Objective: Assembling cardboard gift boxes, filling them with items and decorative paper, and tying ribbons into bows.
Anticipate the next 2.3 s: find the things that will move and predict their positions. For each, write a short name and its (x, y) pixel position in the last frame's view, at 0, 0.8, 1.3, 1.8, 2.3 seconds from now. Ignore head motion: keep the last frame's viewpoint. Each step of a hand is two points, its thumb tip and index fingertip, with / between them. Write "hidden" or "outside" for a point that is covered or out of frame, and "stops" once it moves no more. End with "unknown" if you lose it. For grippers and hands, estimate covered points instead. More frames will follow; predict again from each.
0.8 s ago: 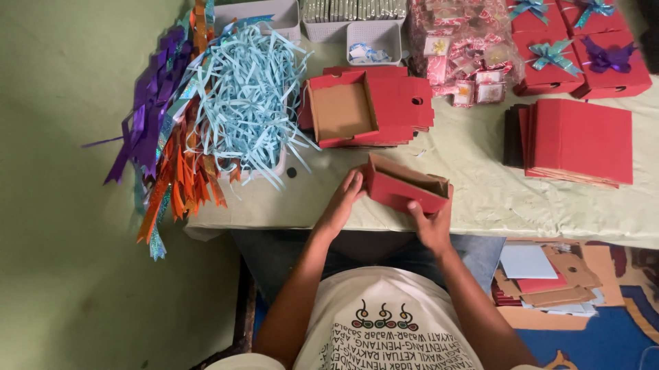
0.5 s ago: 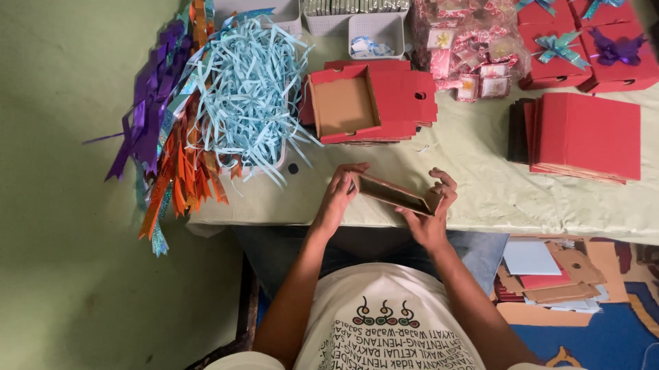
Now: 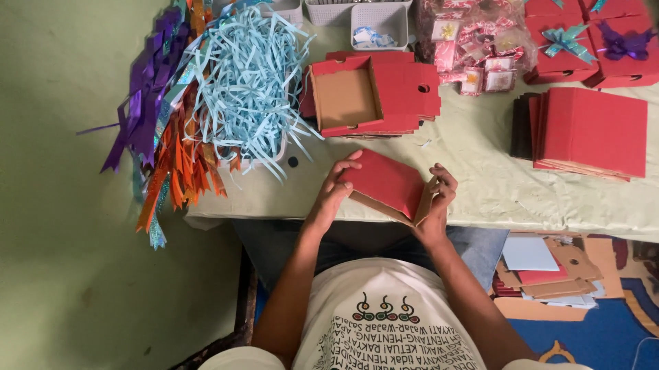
left hand: (351, 184)/(359, 169) (348, 181)/(343, 165) (384, 206)/(373, 190) (386, 205)/(373, 187) (356, 194)/(349, 199)
right hand: (391, 213)/(430, 192) (407, 205)/(406, 191) (409, 218)/(402, 190) (411, 218)/(401, 184) (401, 213)/(395, 183)

